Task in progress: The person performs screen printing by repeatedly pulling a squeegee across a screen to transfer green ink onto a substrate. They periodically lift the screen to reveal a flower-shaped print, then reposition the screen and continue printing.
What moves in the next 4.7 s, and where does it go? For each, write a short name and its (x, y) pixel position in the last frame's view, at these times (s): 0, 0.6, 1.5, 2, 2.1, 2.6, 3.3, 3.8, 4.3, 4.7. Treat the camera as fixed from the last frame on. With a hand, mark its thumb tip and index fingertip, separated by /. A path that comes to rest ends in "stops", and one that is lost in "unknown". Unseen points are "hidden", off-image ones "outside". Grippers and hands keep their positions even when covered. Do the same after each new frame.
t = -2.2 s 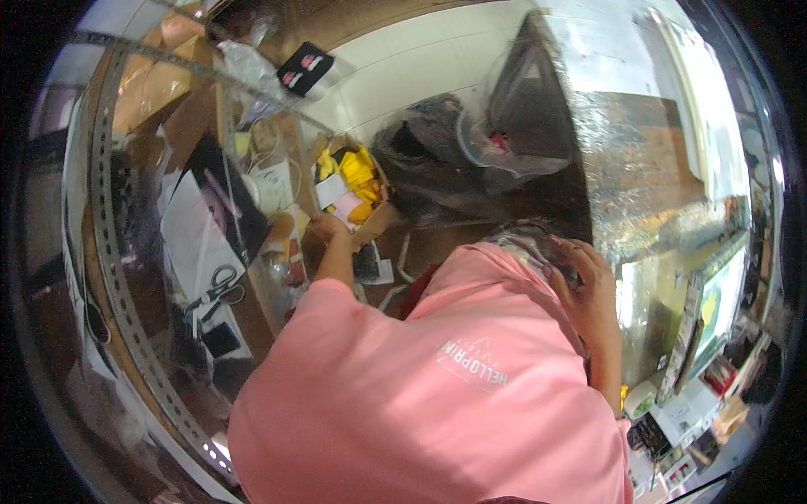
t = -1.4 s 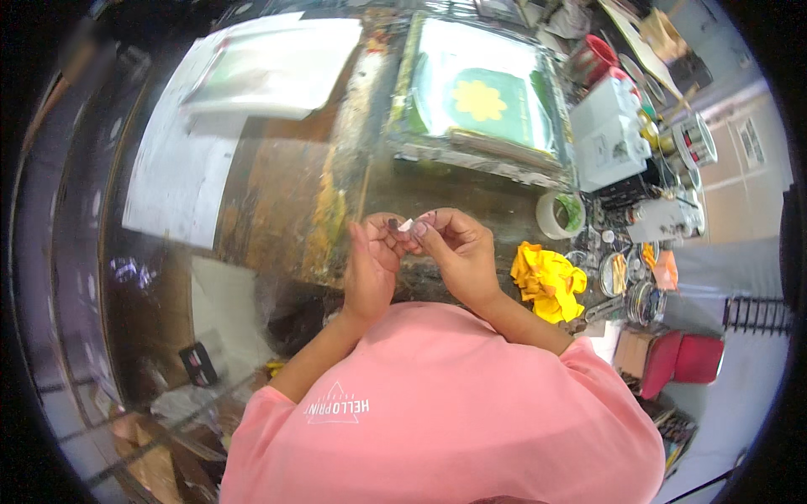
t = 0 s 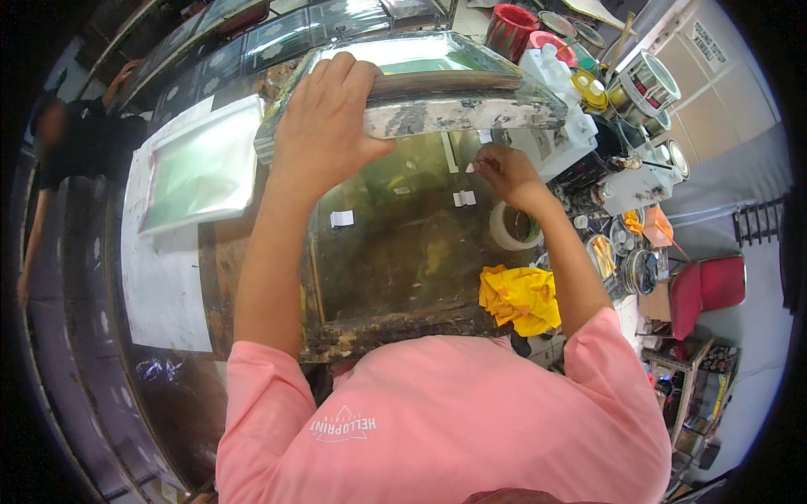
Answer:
wooden squeegee: (441, 83) (448, 88) (452, 80) (459, 76) (459, 77) (460, 78) (460, 80) (453, 79) (450, 74) (453, 72)
left hand: (379, 134)/(372, 79) (381, 137)/(375, 81) (387, 127)/(375, 77) (397, 125)/(381, 77) (399, 124)/(381, 77) (401, 126)/(376, 81) (398, 126)/(381, 78) (386, 129)/(376, 75) (388, 120)/(375, 72) (390, 120)/(376, 70)
right hand: (478, 166)/(482, 165) (464, 164)/(470, 169) (470, 164)/(477, 171) (472, 167)/(477, 172) (474, 167)/(477, 172) (475, 167)/(481, 176) (462, 176)/(466, 159) (441, 200)/(454, 182) (468, 175)/(470, 177) (464, 166)/(465, 167)

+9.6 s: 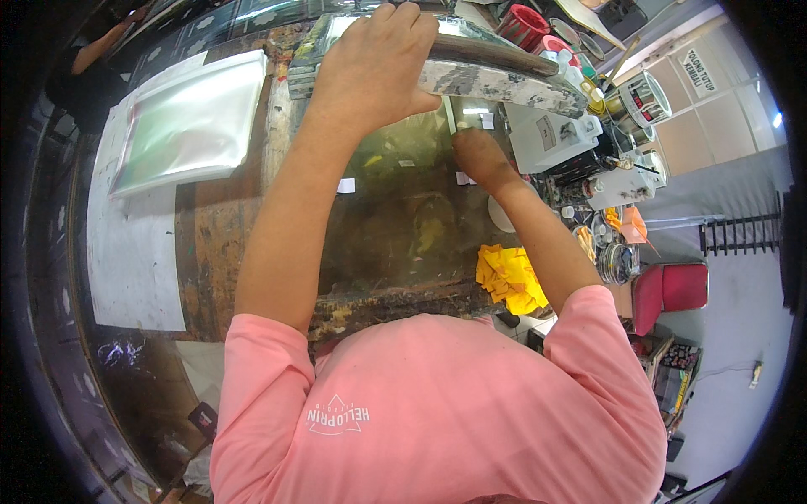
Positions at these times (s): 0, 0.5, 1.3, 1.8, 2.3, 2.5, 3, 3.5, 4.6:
screen printing frame with flower stencil: (440, 49) (440, 50) (441, 50) (438, 50) (440, 50) (440, 49) (440, 49) (402, 35) (426, 28)
wooden squeegee: (490, 52) (491, 52) (491, 52) (489, 51) (491, 52) (491, 52) (491, 52) (491, 43) (496, 30)
right hand: (462, 149)/(460, 149) (463, 151)/(460, 151) (454, 152)/(457, 150) (462, 149)/(461, 149) (460, 152)/(460, 152) (458, 153)/(460, 151) (464, 145)/(467, 143) (386, 202)/(387, 198) (416, 87)/(409, 80)

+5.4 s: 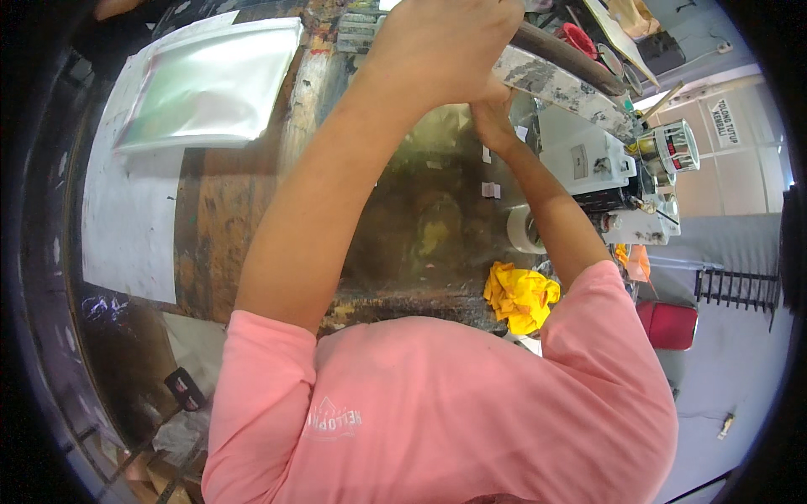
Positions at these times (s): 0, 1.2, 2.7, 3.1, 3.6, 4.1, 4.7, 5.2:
screen printing frame with flower stencil: (492, 44) (526, 56) outside (516, 2) (534, 20) (528, 12) (519, 21) (483, 65)
wooden squeegee: (561, 54) (562, 66) outside outside hidden hidden hidden (514, 62)
clear plastic sheet: (212, 86) (212, 86) (216, 83) (234, 68) (416, 101) (445, 123) (443, 128) (446, 139)
roll of tape: (531, 228) (534, 226) (566, 252) stops
left hand: (492, 75)/(496, 17) (484, 81)/(490, 19) (237, 124)/(227, 103) (309, 85)/(301, 81) (457, 194)/(445, 129) (479, 215)/(469, 147) (481, 216)/(473, 148) (404, 101)/(356, 61)
right hand: (450, 107)/(461, 77) (514, 228)/(528, 219) outside outside/(556, 6) outside outside outside (493, 66)/(536, 39)

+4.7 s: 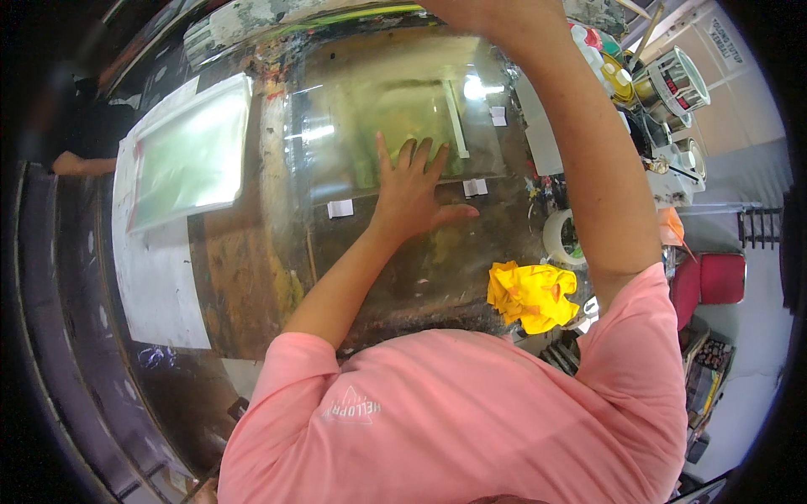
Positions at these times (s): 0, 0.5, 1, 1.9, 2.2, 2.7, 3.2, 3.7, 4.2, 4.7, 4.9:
screen printing frame with flower stencil: (385, 10) (382, 72) (393, 107) (398, 112) (399, 111) (395, 116) (399, 114) (397, 111) (402, 109) (387, 55) (371, 36)
wooden squeegee: hidden (408, 54) (417, 110) (419, 178) (418, 158) (411, 146) (383, 43) (391, 64) (420, 179) (393, 34) outside
clear plastic sheet: (397, 139) (382, 153) stops
left hand: (470, 214)/(443, 145) (315, 146)/(280, 113) (368, 226)/(307, 186) (367, 225)/(308, 184) (366, 223)/(310, 184) (364, 238)/(320, 201) (363, 234)/(306, 191) (365, 232)/(306, 188) (363, 221)/(307, 184) (297, 128)/(253, 106) (330, 183)/(276, 152)
right hand: outside (384, 71)/(425, 15) (428, 120)/(409, 103) (405, 187)/(413, 165) (407, 179)/(416, 155) (400, 162)/(402, 139) (365, 52)/(376, 39) (377, 74)/(387, 61) (404, 189)/(420, 167) (371, 51)/(404, 25) (348, 11)/outside

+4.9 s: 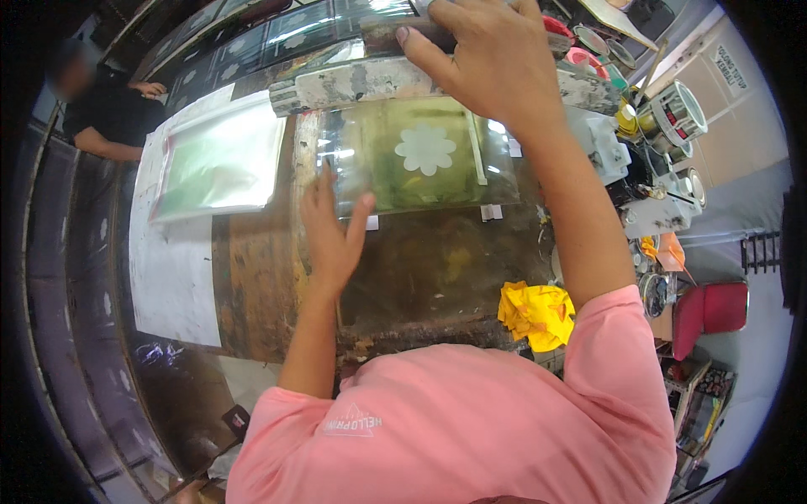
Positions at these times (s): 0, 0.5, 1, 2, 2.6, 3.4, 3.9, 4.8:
screen printing frame with flower stencil: (422, 66) (430, 120) (430, 139) (428, 137) (426, 113) (453, 36) (450, 32) (432, 35)
wooden squeegee: (429, 34) (444, 139) (446, 212) (429, 112) (439, 135) (409, 6) (407, 4) hidden
clear plastic sheet: (422, 154) (422, 154) (422, 154) (422, 154) (422, 154) (429, 148) (438, 149) (447, 140)
left hand: (364, 194)/(317, 159) (381, 190)/(345, 159) (395, 249)/(346, 205) (394, 245)/(336, 199) (363, 167)/(314, 140) (387, 202)/(350, 179) (383, 124)/(369, 105) (403, 87)/(388, 70)
right hand: (407, 42)/(451, 30) (422, 150)/(436, 106) (435, 227)/(435, 201) (413, 123)/(423, 111) (430, 146)/(448, 119) outside/(449, 6) outside/(448, 3) outside

